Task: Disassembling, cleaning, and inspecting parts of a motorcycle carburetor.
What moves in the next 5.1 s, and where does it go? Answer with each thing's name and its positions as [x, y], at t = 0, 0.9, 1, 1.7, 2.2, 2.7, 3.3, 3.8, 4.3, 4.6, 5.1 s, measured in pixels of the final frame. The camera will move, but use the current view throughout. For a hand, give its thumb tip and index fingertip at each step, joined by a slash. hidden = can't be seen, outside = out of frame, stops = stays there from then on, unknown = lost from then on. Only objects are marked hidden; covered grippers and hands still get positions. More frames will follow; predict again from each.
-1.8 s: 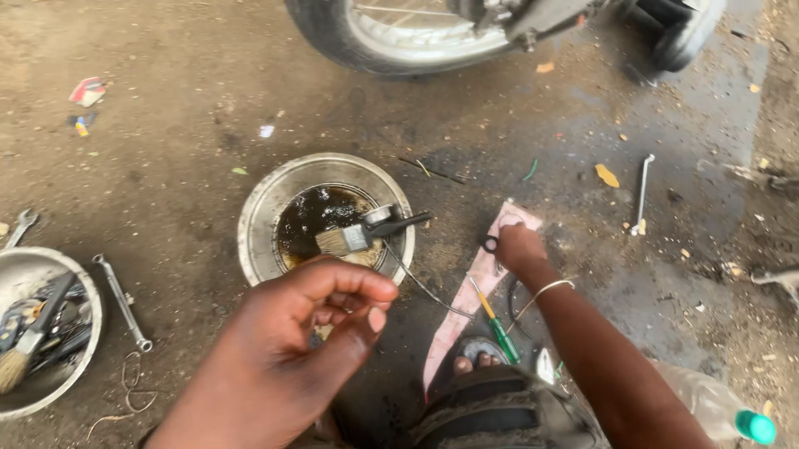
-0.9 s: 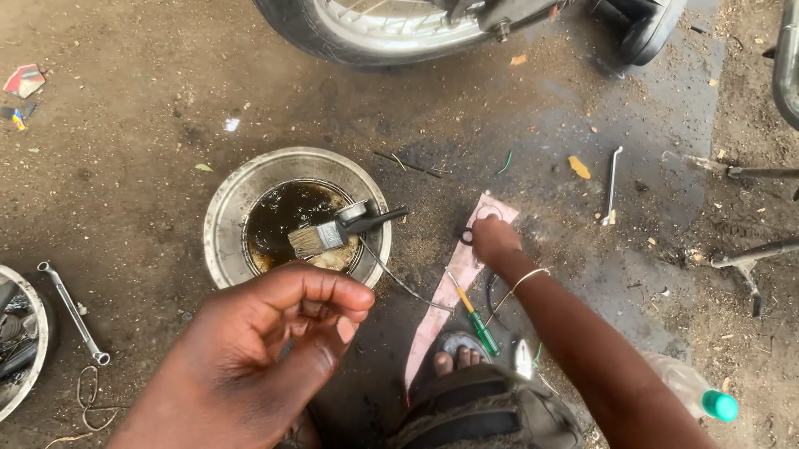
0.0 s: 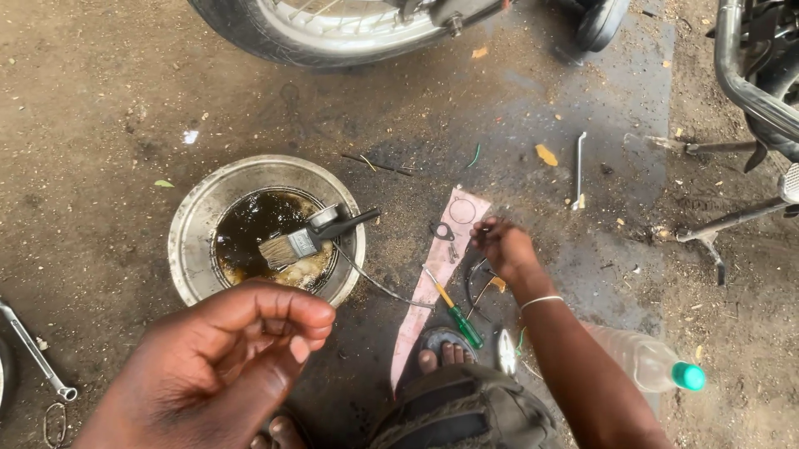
plastic bottle of orange liquid with green cap: [624, 354] [624, 354] [624, 354] [624, 354] hidden hidden [585, 351] [595, 325] [398, 249] [406, 249] [415, 241]
small float needle valve: hidden hidden hidden hidden hidden [274, 287] [305, 277] [326, 271] [315, 274] [309, 276] [297, 280]
thin metal hinge pin: hidden hidden hidden hidden [261, 294] [268, 286] [298, 276] [319, 269] hidden hidden hidden
left hand: [299, 355]/[312, 322] [292, 357]/[309, 325] [292, 357]/[309, 325] [266, 334]/[278, 301] [220, 248]/[279, 234] [243, 247]/[279, 233] [306, 264]/[314, 268] [303, 266]/[326, 252] [300, 276]/[320, 262] [275, 271]/[298, 254] [281, 272]/[299, 249]
right hand: [491, 231]/[492, 223] [469, 239]/[470, 233] [473, 245]/[473, 237] [487, 253]/[490, 238] [277, 300]/[279, 288] [284, 277]/[252, 263] [613, 364]/[600, 328] [554, 298]/[539, 272] [365, 288]/[369, 226] [375, 289]/[378, 234] [384, 279]/[384, 231]

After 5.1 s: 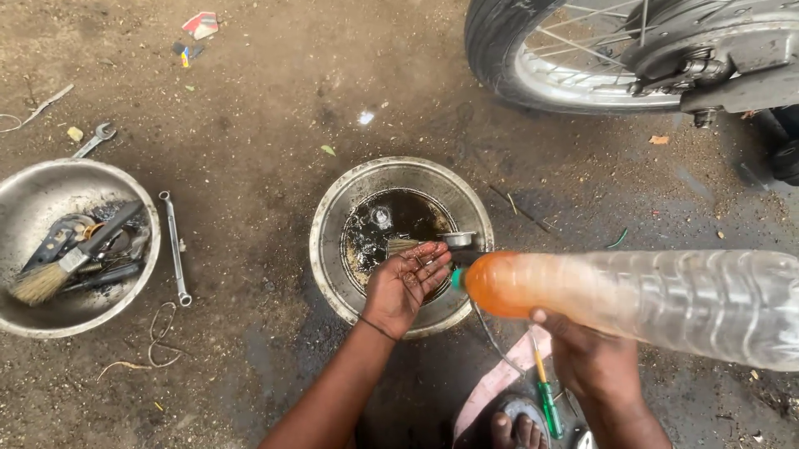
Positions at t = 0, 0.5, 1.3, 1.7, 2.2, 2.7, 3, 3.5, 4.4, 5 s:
plastic bottle of orange liquid with green cap: [637, 299] [649, 303] [630, 318] [646, 314] [641, 317] [658, 280] [676, 357] outside outside outside
small float needle valve: [421, 273] [423, 271] [428, 268] hidden hidden hidden hidden hidden [466, 254] [476, 256]
left hand: [411, 260]/[433, 246] [429, 261]/[434, 246] [428, 262]/[430, 246] [419, 255]/[426, 246] [423, 254]/[431, 257] [431, 259]/[434, 263] [436, 258]/[443, 251] [407, 269]/[420, 255] [486, 257]/[489, 252] [500, 249]/[492, 239]
right hand: [540, 313]/[557, 269] [551, 315]/[570, 271] [535, 334]/[556, 279] [548, 326]/[569, 278] [538, 331]/[553, 280] [597, 297]/[607, 248] [683, 367]/[654, 331] outside outside outside/[753, 425]

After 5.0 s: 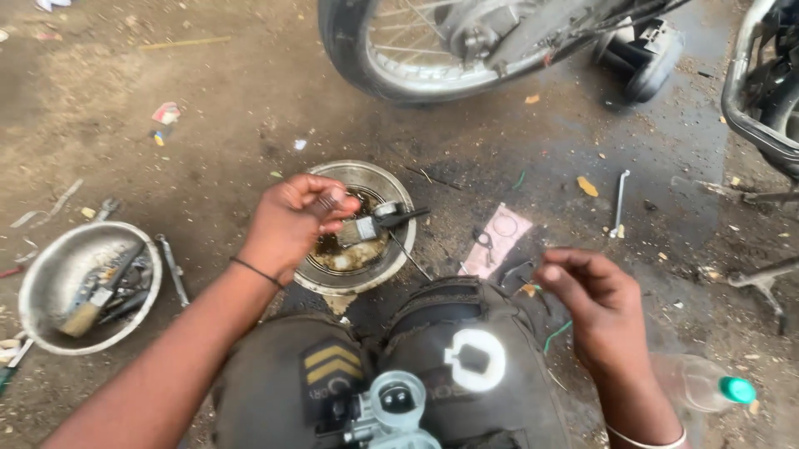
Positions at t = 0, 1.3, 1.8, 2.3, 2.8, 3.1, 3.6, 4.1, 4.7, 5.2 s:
white plastic carburetor float: [476, 359] [476, 359] [476, 359] [476, 359] [476, 359] [476, 359] [499, 376] [504, 316] [460, 323] [452, 329]
small float needle valve: [331, 202] hidden [550, 320] [549, 316] [553, 321] [552, 330] [544, 341] [558, 387] [509, 314] [477, 312]
thin metal hinge pin: [325, 205] [361, 197] hidden hidden hidden hidden hidden hidden hidden hidden
left hand: [340, 191]/[343, 190] [367, 179]/[369, 177] [332, 175]/[348, 180] [479, 379]/[464, 306] [365, 369]/[354, 325] [470, 400]/[469, 314] [461, 400]/[470, 327] [475, 354]/[499, 258] [446, 362]/[449, 271] [448, 377]/[451, 288]
right hand: [553, 278]/[546, 258] [528, 256]/[531, 257] [552, 327]/[557, 324] [547, 325]/[552, 323] [553, 329]/[559, 329] [549, 340]/[557, 333] [543, 353]/[550, 343] [556, 386]/[562, 378] [523, 329]/[520, 317] [489, 320]/[481, 314]

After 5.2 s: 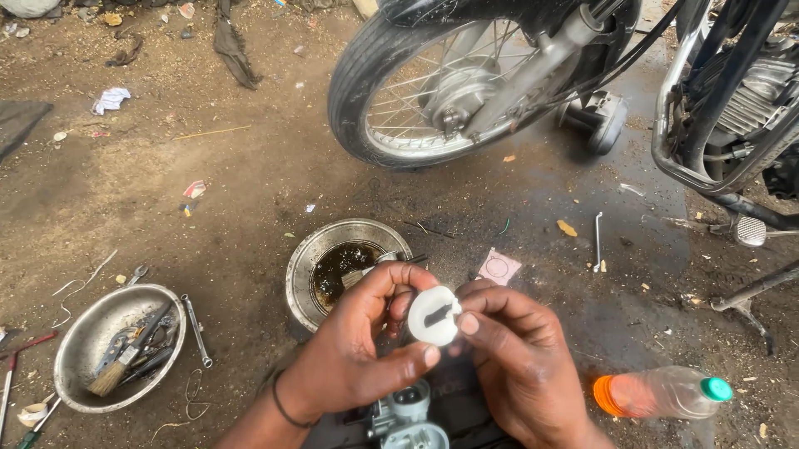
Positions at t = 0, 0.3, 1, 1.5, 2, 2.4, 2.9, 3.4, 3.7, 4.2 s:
white plastic carburetor float: [434, 316] [436, 317] [443, 319] [452, 322] [449, 321] [448, 323] [451, 326] [447, 328] [444, 331] [436, 332]
left hand: [435, 360]/[435, 293] [435, 360]/[435, 294] [433, 368]/[431, 294] [442, 366]/[422, 294] [442, 373]/[411, 303] [439, 377]/[408, 309] [444, 372]/[412, 304] [443, 364]/[418, 296] [433, 367]/[419, 300] [427, 371]/[409, 302]
right hand: [470, 321]/[463, 316] [471, 317]/[462, 312] [476, 315]/[458, 316] [487, 315]/[473, 306] [489, 313]/[472, 303] [485, 309]/[470, 302] [484, 309]/[467, 304] [484, 321]/[469, 318] [481, 321]/[467, 321] [483, 335]/[452, 315]

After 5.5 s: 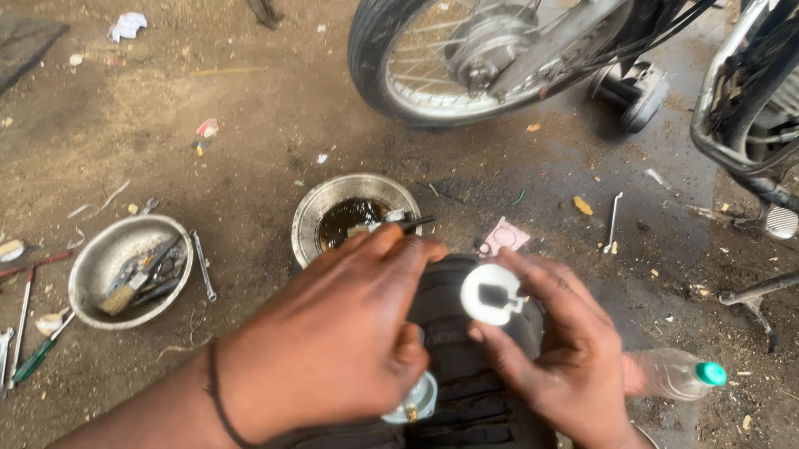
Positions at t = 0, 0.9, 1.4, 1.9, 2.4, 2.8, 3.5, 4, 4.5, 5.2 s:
white plastic carburetor float: [492, 294] [535, 315] [533, 327] [531, 348] [435, 372] [430, 380] [423, 374] [421, 374] stops
silver carburetor body: [412, 394] [412, 394] [411, 352] [404, 347] [401, 364] [397, 357] [397, 349] [403, 354] [411, 358] [421, 363]
left hand: [403, 335]/[424, 248] [443, 432]/[364, 387] [458, 387]/[378, 350] [420, 386]/[368, 337] [388, 423]/[376, 341] [387, 417]/[383, 335] [384, 404]/[379, 332] [385, 404]/[378, 331] [390, 407]/[384, 323] [386, 425]/[370, 338]
right hand: [476, 332]/[504, 254] [523, 355]/[533, 287] [524, 375]/[528, 302] [527, 400]/[526, 323] [437, 423]/[426, 346] [418, 417]/[418, 343] [406, 399]/[419, 341] [408, 399]/[430, 359] [408, 404]/[430, 359] [428, 422]/[460, 372]

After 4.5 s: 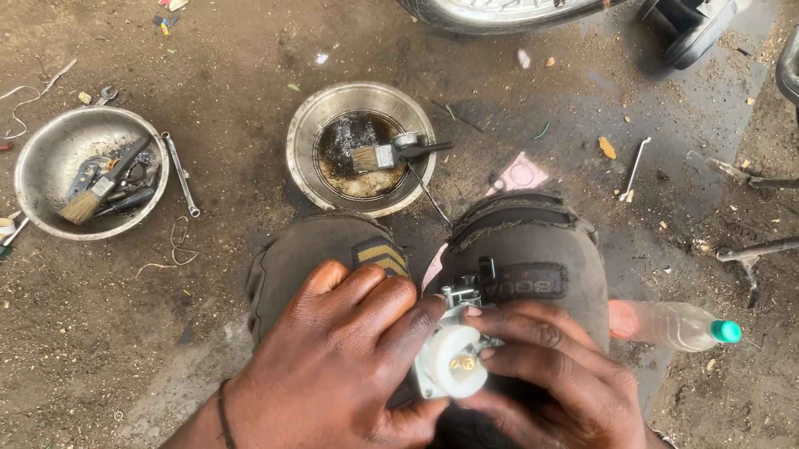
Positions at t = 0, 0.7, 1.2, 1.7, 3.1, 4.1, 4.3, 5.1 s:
white plastic carburetor float: [458, 360] [457, 356] [457, 356] [457, 356] [485, 394] [484, 390] [482, 392] [483, 397]
silver carburetor body: [453, 342] [460, 343] [460, 343] [460, 343] [489, 363] [490, 358] [489, 357] [488, 363]
left hand: [439, 407]/[432, 304] [439, 433]/[419, 326] unknown
right hand: [460, 404]/[493, 356] [487, 429]/[534, 377] unknown

